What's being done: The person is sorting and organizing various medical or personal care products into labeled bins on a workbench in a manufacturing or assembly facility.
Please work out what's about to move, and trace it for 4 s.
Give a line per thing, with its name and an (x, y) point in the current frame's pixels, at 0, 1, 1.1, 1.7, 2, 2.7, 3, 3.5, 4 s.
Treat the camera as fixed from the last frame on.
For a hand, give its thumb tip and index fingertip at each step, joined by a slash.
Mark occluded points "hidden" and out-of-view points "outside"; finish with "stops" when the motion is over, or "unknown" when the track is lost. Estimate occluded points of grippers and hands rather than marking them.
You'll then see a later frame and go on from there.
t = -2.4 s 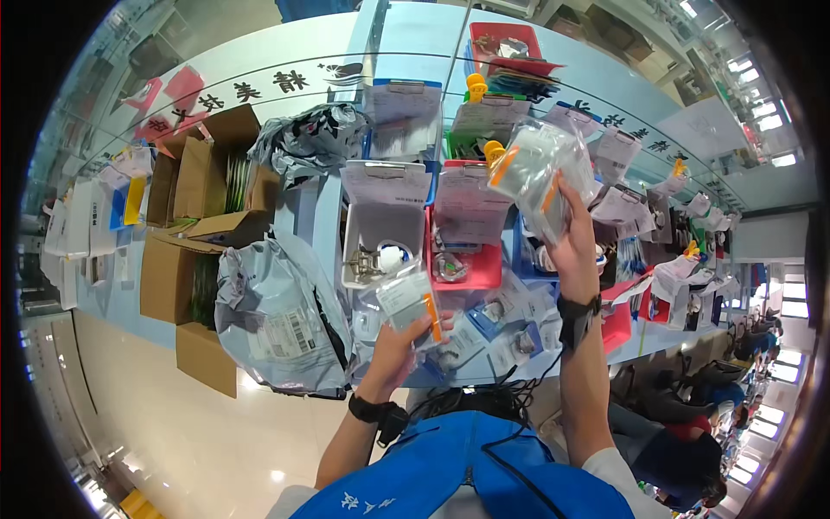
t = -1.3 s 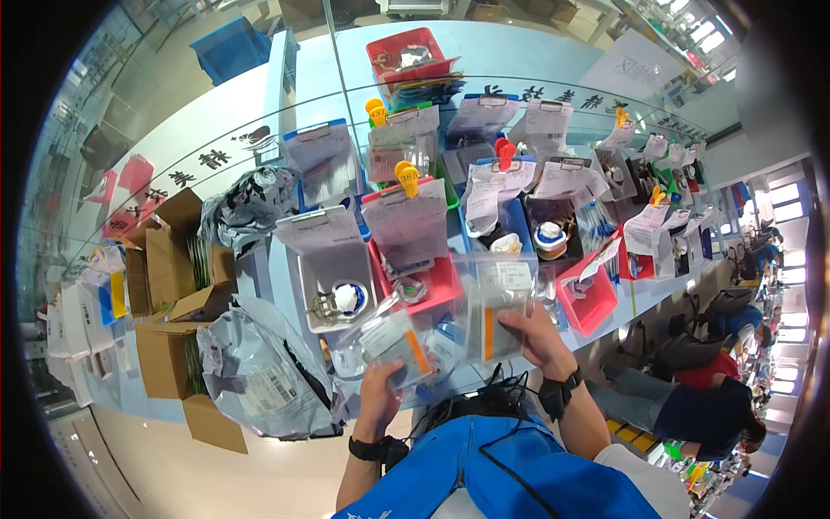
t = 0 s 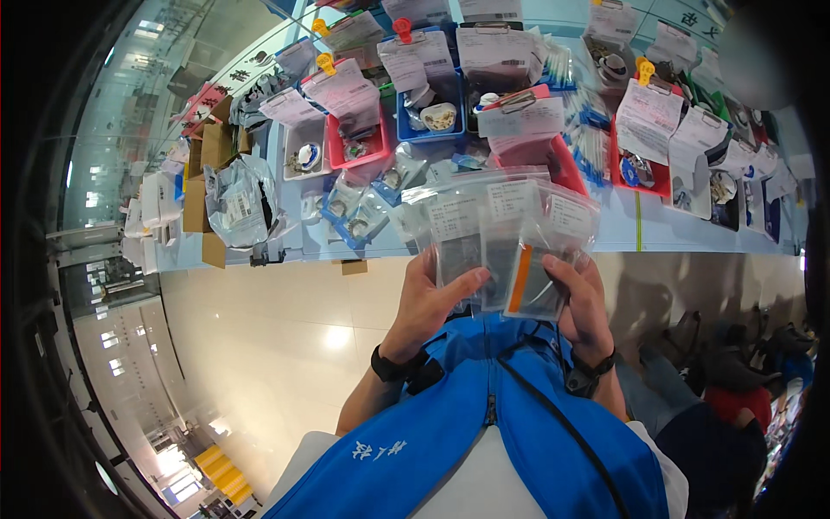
clear zip bag with orange strip: (551, 256) (562, 275) (555, 272) (538, 272) (531, 271) (526, 260) (534, 263) (546, 258) (583, 267)
clear zip bag with orange strip: (451, 240) (491, 259) (490, 257) (490, 262) (483, 263) (481, 258) (487, 256) (495, 245) (530, 237)
clear zip bag with orange strip: (503, 234) (527, 258) (523, 256) (508, 257) (500, 256) (507, 250) (510, 247) (515, 242) (552, 244)
left hand: (486, 273)/(481, 243) (519, 282)/(513, 256) (516, 278)/(511, 257) (508, 280)/(503, 269) (505, 278)/(503, 271) (504, 274)/(505, 265) (507, 274)/(507, 260) (511, 265)/(514, 249) (544, 257)/(554, 246)
right hand: (553, 260)/(546, 231) (563, 273)/(553, 255) (556, 273)/(546, 256) (537, 274)/(536, 260) (531, 274)/(535, 256) (526, 267)/(529, 249) (529, 268)/(533, 251) (541, 258)/(545, 249) (581, 261)/(585, 251)

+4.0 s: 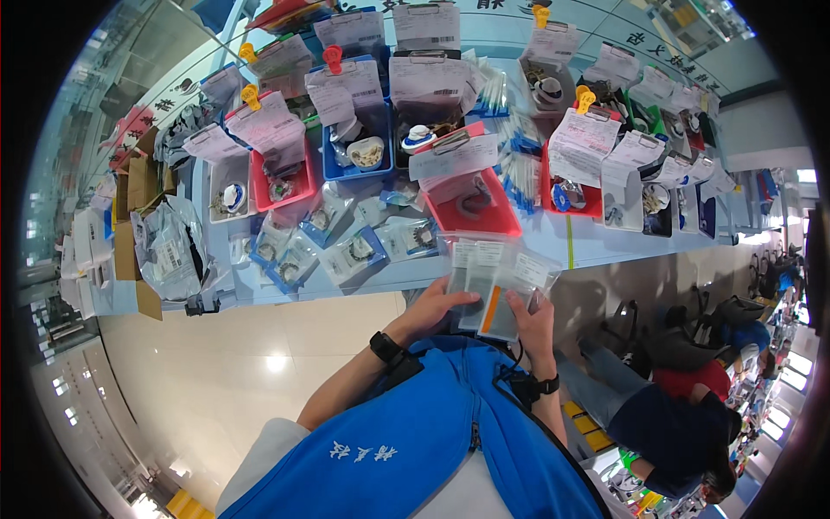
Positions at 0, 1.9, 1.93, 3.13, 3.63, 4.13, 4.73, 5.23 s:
clear zip bag with orange strip: (516, 297) (651, 254) (652, 254) (567, 84) stops
clear zip bag with orange strip: (463, 275) (634, 250) (635, 251) (516, 234) (514, 229) (575, 218) (674, 223) (701, 218)
clear zip bag with orange strip: (485, 279) (652, 245) (653, 245) (530, 231) (530, 226) (605, 223) (702, 222) (717, 220)
left hand: (478, 294)/(487, 280) (665, 270)/(651, 249) (666, 269)/(652, 249) (542, 241)/(533, 227) (533, 238)/(527, 223) (608, 238)/(599, 226) (693, 230)/(686, 223) (719, 230)/(711, 221)
right hand: (514, 293)/(517, 281) (676, 258)/(662, 248) (676, 257)/(663, 248) (585, 85)/(584, 89) (593, 83)/(593, 74) (623, 232)/(611, 234) (709, 228)/(698, 223) (722, 227)/(714, 220)

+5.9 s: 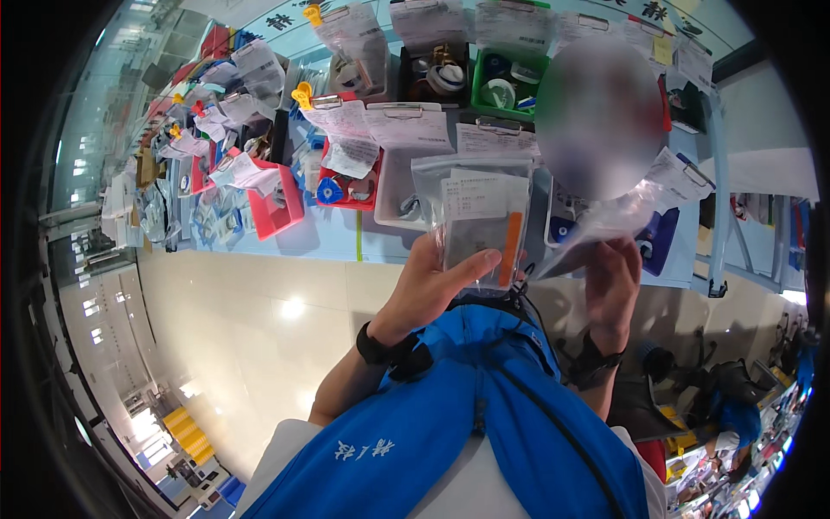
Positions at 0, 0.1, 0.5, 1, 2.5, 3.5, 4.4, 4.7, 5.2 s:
clear zip bag with orange strip: (480, 223) (474, 219) (486, 212) (614, 88) (584, 101) stops
clear zip bag with orange strip: (597, 234) (601, 233) (501, 296) (660, 131) (633, 221) (441, 272) (356, 263) (384, 234) (362, 251)
left hand: (498, 257)/(504, 227) (492, 251)/(501, 218) (485, 253)/(496, 225) (507, 231)/(505, 217) (619, 239)/(616, 244) (448, 280)/(448, 264) (341, 249)/(365, 250) (357, 228)/(377, 244) (366, 231)/(376, 238)
right hand: (606, 242)/(603, 233) (610, 247)/(603, 226) (527, 261)/(506, 246) (678, 122)/(648, 107) (658, 212)/(656, 206) (658, 230)/(659, 231) (677, 248)/(668, 246) (674, 275)/(677, 274) (649, 259)/(647, 257)

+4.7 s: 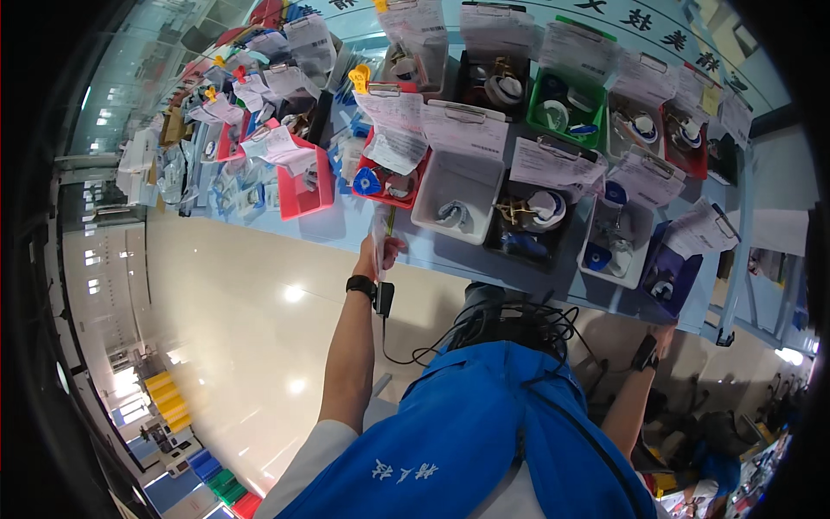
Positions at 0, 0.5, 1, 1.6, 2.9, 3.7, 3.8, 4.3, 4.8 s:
clear zip bag with orange strip: (379, 244) (354, 259) (338, 258) (438, 303) (448, 311) (471, 300) (469, 299) (490, 293) (491, 302)
left hand: (351, 235)/(370, 254) (361, 239)/(370, 247) (355, 232)/(369, 243) (460, 286)/(461, 300) (467, 286)/(462, 286) (496, 272)/(489, 272) (500, 274)/(487, 272) (504, 273)/(502, 270) (502, 271)/(497, 285)
right hand: (656, 301)/(658, 299) (631, 284)/(629, 282) (678, 306)/(676, 302) (707, 155)/(700, 146) (690, 114)/(681, 96) (649, 264)/(649, 256) (647, 263)/(648, 257) (642, 280)/(659, 261) (645, 269)/(660, 256)

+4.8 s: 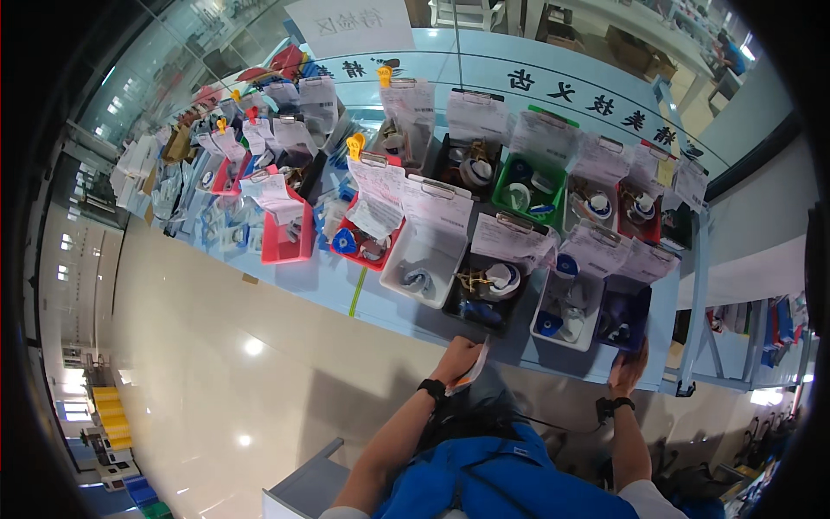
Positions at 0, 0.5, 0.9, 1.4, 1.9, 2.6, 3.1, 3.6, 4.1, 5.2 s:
clear zip bag with orange strip: (473, 367) (382, 368) (402, 366) (424, 396) (323, 363) (237, 279) (306, 245) (399, 296) (404, 299) (396, 307)
left hand: (488, 340)/(482, 353) (393, 359)/(402, 369) (417, 341)/(420, 350) (450, 380)/(462, 373) (334, 350)/(355, 350) (239, 261)/(249, 272) (209, 260)/(218, 260) (242, 256)/(246, 259) (222, 259)/(228, 262) (222, 261)/(223, 264)
right hand: (630, 349)/(648, 335) (643, 368)/(656, 355) (595, 355)/(593, 349) (468, 260)/(462, 255) (359, 248)/(356, 244) (225, 288)/(235, 282) (309, 246)/(309, 246) (390, 293)/(407, 318) (397, 295)/(406, 322) (389, 302)/(400, 328)

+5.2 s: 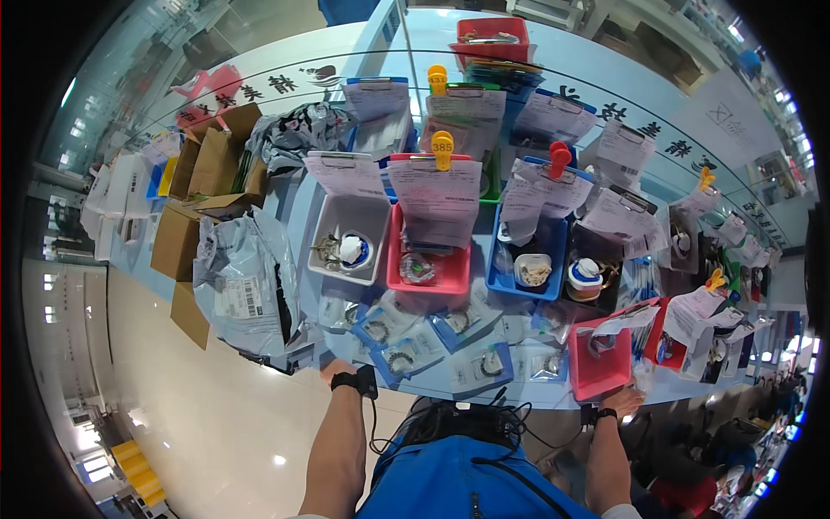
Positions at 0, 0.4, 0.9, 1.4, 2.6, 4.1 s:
clear zip bag with orange strip: (639, 379) (640, 376) (636, 376) (637, 376) (630, 366) (173, 397)
left hand: (340, 358)/(336, 359) (339, 363)/(334, 368) (338, 365)/(332, 369) (342, 365)/(336, 367) (343, 356)/(342, 355) (178, 409)/(185, 406)
right hand: (638, 377)/(644, 394) (639, 381)/(642, 396) (633, 380)/(639, 395) (634, 381)/(641, 395) (626, 372)/(625, 377) (175, 399)/(184, 401)

